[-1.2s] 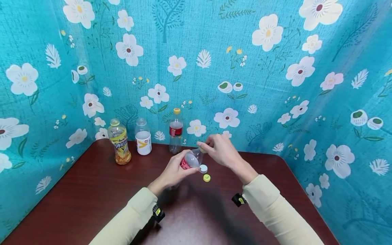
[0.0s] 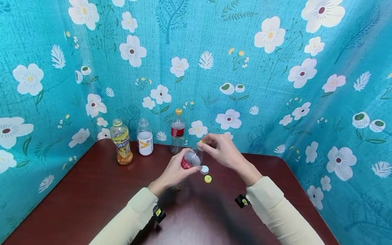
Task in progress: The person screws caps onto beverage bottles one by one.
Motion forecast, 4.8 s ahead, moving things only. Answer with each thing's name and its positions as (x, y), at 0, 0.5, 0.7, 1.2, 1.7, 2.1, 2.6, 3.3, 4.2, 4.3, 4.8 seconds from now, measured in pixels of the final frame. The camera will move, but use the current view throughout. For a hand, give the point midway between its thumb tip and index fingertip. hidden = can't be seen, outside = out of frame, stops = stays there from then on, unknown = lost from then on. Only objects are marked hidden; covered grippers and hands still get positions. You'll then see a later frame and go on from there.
clear cola bottle with red label: (188, 163) (186, 155) (180, 148) (172, 140) (169, 137) stops
golden yellow bottle cap: (200, 144) (196, 137) (188, 128) (174, 120) (170, 118) stops
left hand: (200, 160) (197, 149) (190, 142) (178, 132) (174, 128) (172, 129) (167, 128) (150, 127) (147, 127) (147, 127) (149, 129)
right hand: (202, 146) (210, 145) (213, 151) (216, 167) (213, 173) (212, 170) (209, 166) (205, 170) (210, 169) stops

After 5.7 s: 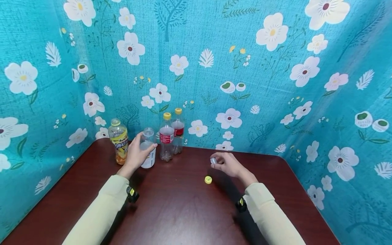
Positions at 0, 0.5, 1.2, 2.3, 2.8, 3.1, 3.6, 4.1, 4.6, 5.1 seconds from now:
clear bottle with white label: (148, 148) (149, 149) (156, 155) (168, 159) (175, 160) (179, 163) (188, 168) (192, 170) stops
white bottle cap: (213, 161) (216, 159) (216, 158) (216, 156) (214, 154) (212, 151) (207, 149) (205, 153) (206, 156) (205, 157)
left hand: (152, 138) (153, 138) (162, 145) (176, 150) (184, 153) (189, 155) (199, 161) (203, 163) stops
right hand: (214, 162) (216, 160) (216, 160) (215, 157) (214, 155) (212, 152) (207, 149) (205, 154) (206, 158) (209, 158)

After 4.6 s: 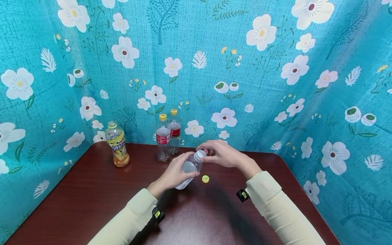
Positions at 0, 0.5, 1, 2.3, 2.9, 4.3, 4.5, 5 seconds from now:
clear bottle with white label: (189, 170) (189, 170) (189, 169) (189, 170) (188, 170) (187, 168) (185, 165) (184, 155)
white bottle cap: (200, 155) (200, 155) (200, 155) (199, 156) (198, 157) (193, 155) (192, 150) (186, 139)
left hand: (200, 163) (201, 164) (200, 163) (200, 164) (199, 165) (196, 162) (194, 157) (190, 145)
right hand: (201, 157) (204, 157) (201, 156) (201, 158) (199, 160) (194, 158) (198, 154) (209, 158)

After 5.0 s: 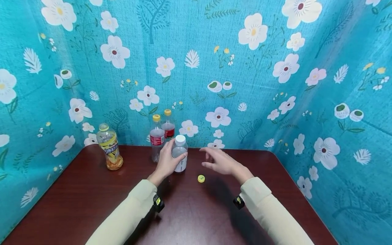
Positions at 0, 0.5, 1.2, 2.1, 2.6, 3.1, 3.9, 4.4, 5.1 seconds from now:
iced tea bottle with yellow label: (110, 147) (110, 147) (110, 147) (109, 147) (109, 147) (110, 147) (125, 151) (130, 154) (144, 158)
lemon yellow printed bottle cap: (201, 178) (201, 178) (201, 178) (200, 179) (203, 180) (205, 178) (203, 170) (206, 165) (201, 163)
left hand: (185, 145) (181, 141) (146, 139) (107, 134) (109, 133) (111, 134) (130, 139) (135, 142) (152, 147)
right hand: (204, 158) (204, 169) (203, 179) (201, 182) (204, 182) (205, 181) (205, 173) (205, 170) (201, 165)

